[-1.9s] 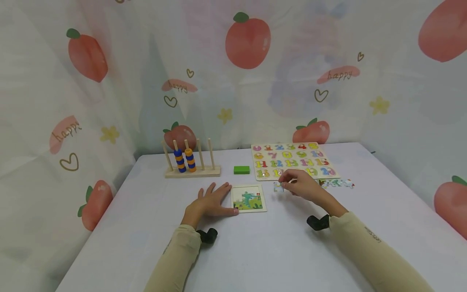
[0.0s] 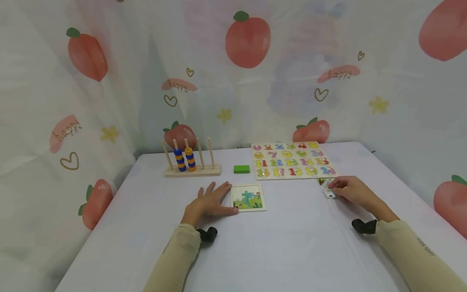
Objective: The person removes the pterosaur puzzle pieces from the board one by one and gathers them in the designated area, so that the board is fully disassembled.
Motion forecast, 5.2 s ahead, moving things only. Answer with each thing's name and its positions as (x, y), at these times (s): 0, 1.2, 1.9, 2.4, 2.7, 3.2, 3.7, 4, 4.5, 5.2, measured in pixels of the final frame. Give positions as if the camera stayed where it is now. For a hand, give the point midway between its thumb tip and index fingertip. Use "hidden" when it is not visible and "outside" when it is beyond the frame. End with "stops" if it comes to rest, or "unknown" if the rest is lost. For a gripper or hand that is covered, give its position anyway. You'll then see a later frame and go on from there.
right hand: (339, 190) (324, 184) (290, 183) (270, 186) (262, 186) (256, 190) (254, 194) (254, 195) (254, 192) (254, 191)

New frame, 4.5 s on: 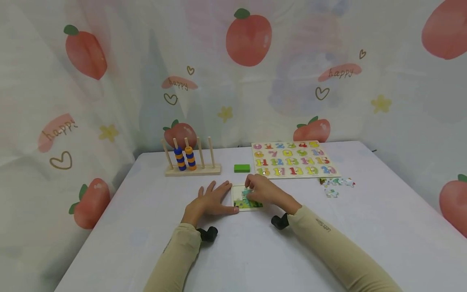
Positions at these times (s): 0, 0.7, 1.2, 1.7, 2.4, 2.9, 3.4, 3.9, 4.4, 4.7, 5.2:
teal pterosaur puzzle piece: (247, 195) (246, 195) (249, 193) (256, 192) (280, 188) (296, 184) (317, 181) (335, 180) (344, 188) (344, 192) (344, 192)
right hand: (255, 191) (254, 191) (257, 188) (267, 187) (289, 183) (305, 179) (326, 175) (345, 175) (356, 184) stops

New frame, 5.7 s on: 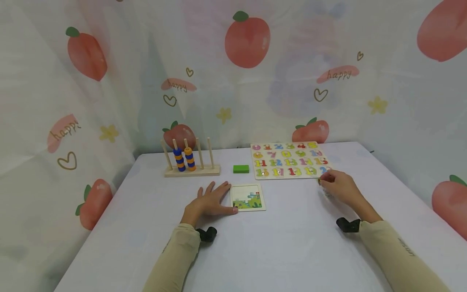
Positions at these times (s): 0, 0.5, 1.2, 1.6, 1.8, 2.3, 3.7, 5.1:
blue-green puzzle piece with red spot: (255, 195) (255, 195) (255, 195) (255, 195) (255, 195) (254, 195) (277, 190) (332, 183)
right hand: (328, 181) (301, 181) (269, 191) (264, 197) (264, 197) (264, 194) (287, 186) (343, 178)

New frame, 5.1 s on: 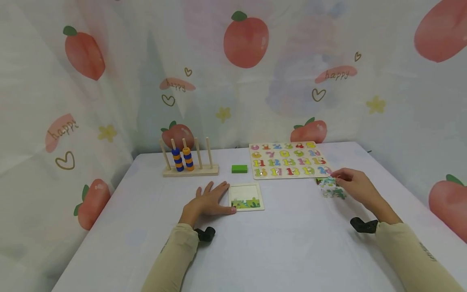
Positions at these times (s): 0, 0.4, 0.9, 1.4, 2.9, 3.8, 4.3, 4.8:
blue-green puzzle piece with red spot: (330, 182) (345, 184) (352, 191) hidden (353, 192) stops
right hand: (341, 178) (358, 181) (366, 185) unknown

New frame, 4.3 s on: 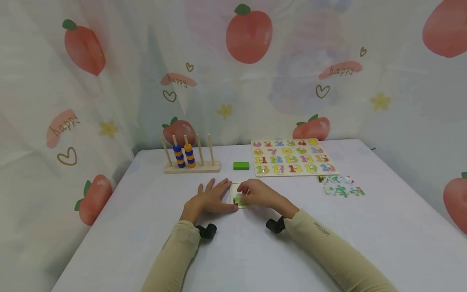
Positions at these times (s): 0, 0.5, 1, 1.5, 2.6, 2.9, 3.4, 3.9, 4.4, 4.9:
green corner puzzle piece with dark patch: (238, 201) (238, 201) (236, 200) (237, 199) (256, 197) (267, 194) (289, 191) (312, 190) (337, 194) (336, 200)
right hand: (249, 195) (246, 200) (245, 201) (247, 197) (265, 190) (276, 188) (296, 186) (319, 184) (344, 189) (345, 195)

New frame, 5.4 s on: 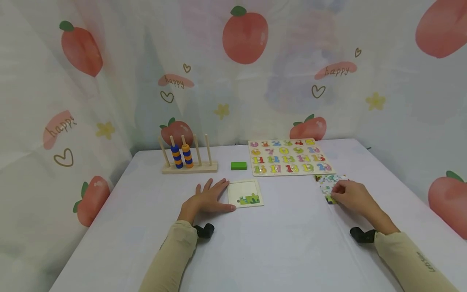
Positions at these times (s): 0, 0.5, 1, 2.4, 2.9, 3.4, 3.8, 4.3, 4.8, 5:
green edge puzzle piece: (245, 200) (245, 200) (245, 200) (245, 200) (243, 199) (245, 199) (252, 199) (270, 195) (295, 189) (304, 187)
right hand: (340, 194) (322, 187) (293, 186) (256, 199) (256, 198) (257, 196) (265, 195) (282, 191) (306, 185) (315, 184)

